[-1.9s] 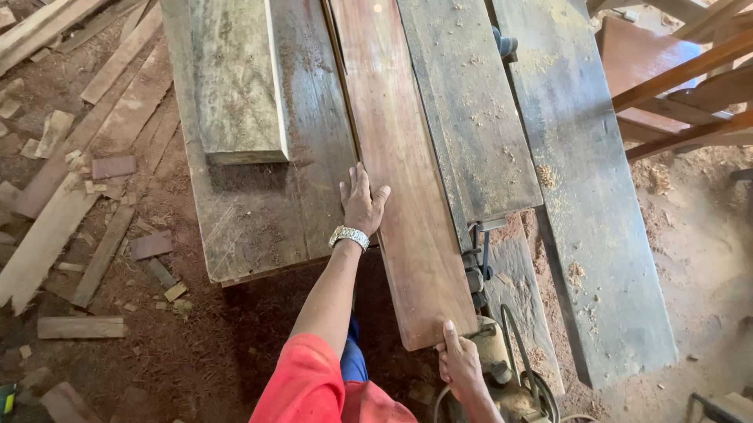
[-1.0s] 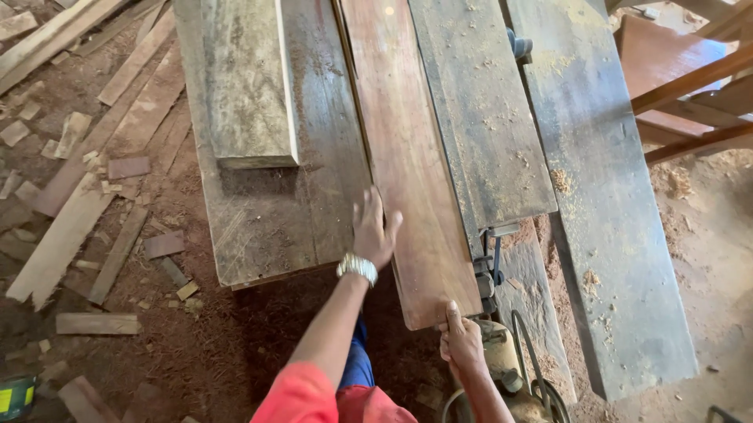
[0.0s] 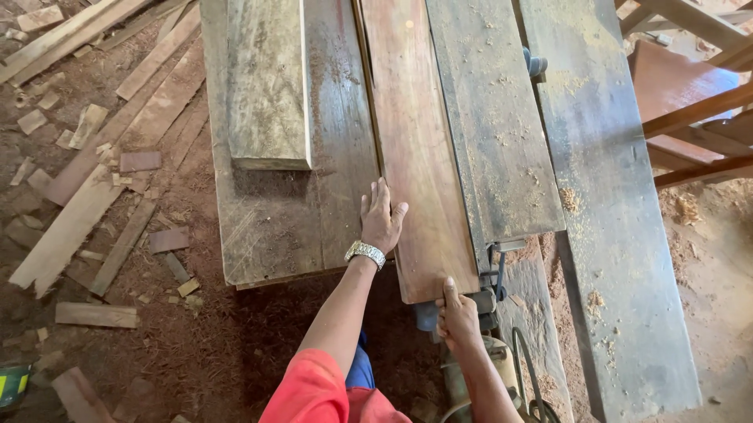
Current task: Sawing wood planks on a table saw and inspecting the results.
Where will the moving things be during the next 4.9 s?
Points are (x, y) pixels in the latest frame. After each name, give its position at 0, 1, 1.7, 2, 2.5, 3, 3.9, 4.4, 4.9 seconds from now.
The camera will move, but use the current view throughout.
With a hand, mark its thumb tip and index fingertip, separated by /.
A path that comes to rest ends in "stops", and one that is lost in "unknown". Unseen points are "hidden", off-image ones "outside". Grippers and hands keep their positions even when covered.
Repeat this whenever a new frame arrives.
reddish-brown wood plank: (413, 135) (413, 114) (409, 103) (408, 101) (404, 96) (401, 84) (393, 67) (396, 56) (389, 48)
left hand: (404, 204)/(380, 178) (419, 277)/(387, 222) (411, 243)/(381, 206) (413, 239)/(381, 202) (412, 227)/(378, 191) (405, 210)/(377, 194) (398, 182)/(373, 187) (346, 232)/(335, 243) (344, 228)/(333, 237)
right hand: (451, 281)/(442, 304) (446, 240)/(436, 263) (431, 243)/(444, 245) (445, 226)/(438, 200) (444, 209)/(434, 187) (437, 193)/(430, 171) (427, 166)/(422, 144) (431, 141)/(422, 123) (417, 133)/(415, 108)

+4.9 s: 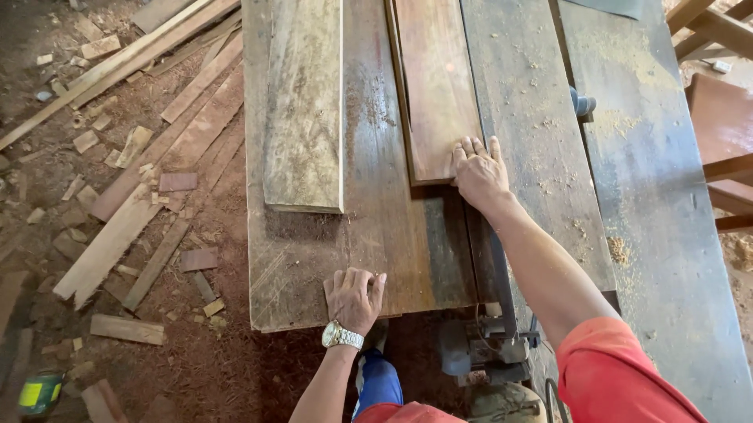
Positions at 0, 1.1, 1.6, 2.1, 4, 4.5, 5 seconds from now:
reddish-brown wood plank: (438, 85) (428, 56) (419, 33) outside stops
left hand: (382, 275)/(370, 282) (378, 266)/(365, 277) (374, 266)/(361, 276) (366, 258)/(355, 264) (321, 405)/(310, 404) (325, 376)/(320, 374) (234, 295)/(235, 319)
right hand: (461, 172)/(460, 145) (458, 132)/(448, 110) (444, 99)/(438, 83) (459, 94)/(465, 61) (508, 302)/(505, 300) (530, 325)/(515, 335) (435, 388)/(444, 395)

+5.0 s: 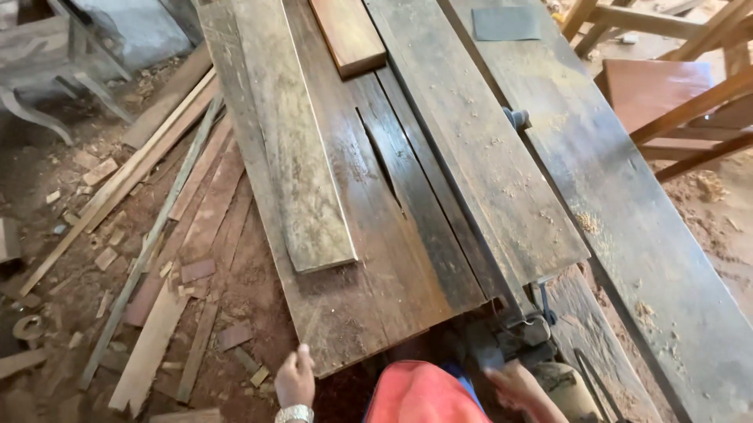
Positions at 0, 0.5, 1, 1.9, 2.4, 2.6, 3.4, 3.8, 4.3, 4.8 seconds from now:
left hand: (304, 345)/(309, 364) (284, 272)/(268, 269) (296, 279)/(273, 266) (450, 318)/(448, 321) (504, 309)/(481, 328) (511, 304)/(489, 329) (508, 306)/(502, 303) (511, 303)/(504, 293) (496, 314)/(487, 319) (455, 311)/(448, 308)
right hand: (488, 371)/(497, 375) (320, 248)/(342, 232) (278, 159)/(275, 103) (535, 308)/(528, 328) (509, 332)/(504, 327) (507, 327)/(511, 319) (503, 321)/(510, 320) (530, 297)/(512, 308) (516, 300)/(511, 300) (445, 169)/(464, 156)

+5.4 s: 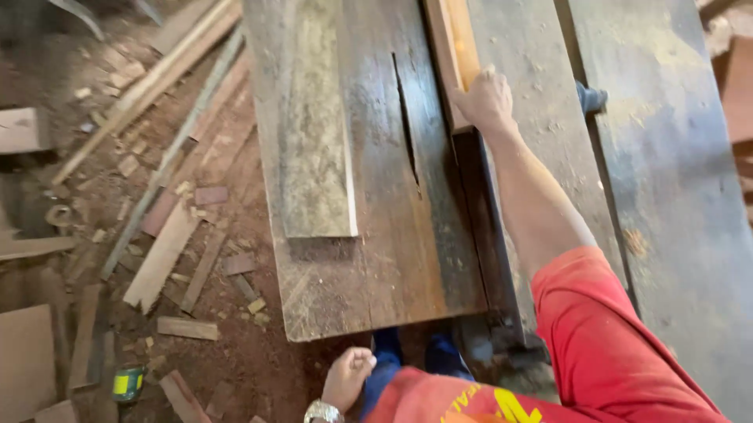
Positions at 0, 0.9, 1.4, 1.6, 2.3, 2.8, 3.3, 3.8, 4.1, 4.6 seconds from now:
reddish-brown wood plank: (455, 47) (458, 151) (442, 180) (441, 188) (447, 179) stops
long dark saw fence bar: (500, 200) (500, 200) (500, 200) (500, 200) (500, 200) (526, 167) (522, 141) (515, 137) (504, 129) (480, 136)
left hand: (372, 360)/(369, 357) (415, 307)/(409, 291) (492, 268)/(467, 250) (495, 272)/(460, 257) (524, 290)/(506, 286) (499, 314)/(503, 266) (521, 239)/(483, 210) (488, 199)/(472, 181) (485, 184)/(465, 154) (453, 185)/(442, 175)
right hand: (454, 89)/(484, 81) (456, 296)/(489, 274) (458, 371)/(489, 347) (456, 375)/(489, 350) (537, 311)/(539, 306) (518, 332)/(521, 324) (516, 323)/(527, 308) (519, 324)/(540, 274) (513, 306)/(537, 260) (478, 306)/(505, 268)

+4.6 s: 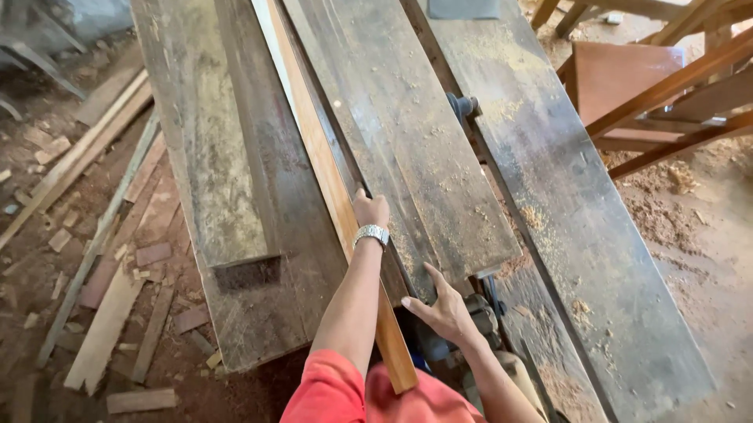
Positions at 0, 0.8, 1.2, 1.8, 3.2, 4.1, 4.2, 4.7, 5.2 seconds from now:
reddish-brown wood plank: (334, 188) (334, 188) (334, 188) (352, 245) (340, 247) (356, 266) (358, 264) (353, 268) (360, 276)
long dark saw fence bar: (365, 147) (356, 198) (368, 224) (366, 223) (368, 211) (371, 241) (373, 242) (371, 246) (377, 250)
left hand: (376, 198)/(367, 190) (332, 316)/(336, 301) (354, 353)/(358, 344) (360, 316)/(388, 318) (367, 322)/(401, 321) (371, 325)/(397, 332) (374, 326)/(399, 332) (369, 341)/(388, 337) (375, 336)/(397, 341)
right hand: (407, 301)/(429, 263) (401, 323)/(419, 298) (415, 315)/(418, 312) (414, 306)/(417, 312) (428, 350)/(416, 354) (425, 347)/(418, 344) (424, 348)/(424, 339) (420, 334)/(419, 319) (421, 337)/(426, 328)

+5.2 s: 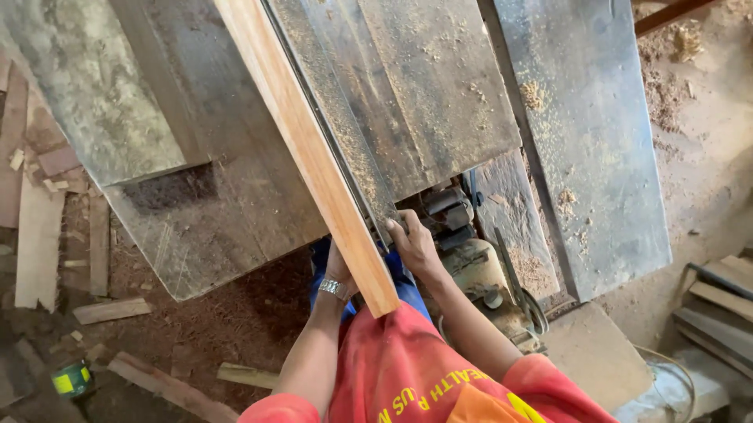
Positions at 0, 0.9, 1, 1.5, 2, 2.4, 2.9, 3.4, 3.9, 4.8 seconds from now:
reddish-brown wood plank: (307, 153) (287, 126) (286, 123) (287, 91) (287, 91) (287, 91) (287, 91) (282, 77) (289, 86) (259, 69)
long dark saw fence bar: (333, 123) (330, 110) (325, 111) (325, 109) (318, 65) (310, 72) (304, 39) (341, 11) (338, 16) (290, 16)
left hand: (340, 226)/(364, 229) (334, 233)/(352, 230) (337, 235)/(356, 229) (332, 244)/(345, 245) (399, 191)/(418, 162) (382, 187)/(392, 164) (404, 172)/(412, 141) (351, 195)/(284, 147) (354, 187)/(285, 147) (347, 184)/(269, 152)
right hand: (391, 223)/(397, 213) (400, 237)/(404, 230) (406, 238)/(411, 231) (416, 236)/(407, 239) (407, 254)/(409, 246) (399, 214)/(396, 208) (393, 212)/(388, 212) (388, 202)/(378, 204) (381, 207)/(375, 211) (393, 212)/(390, 213)

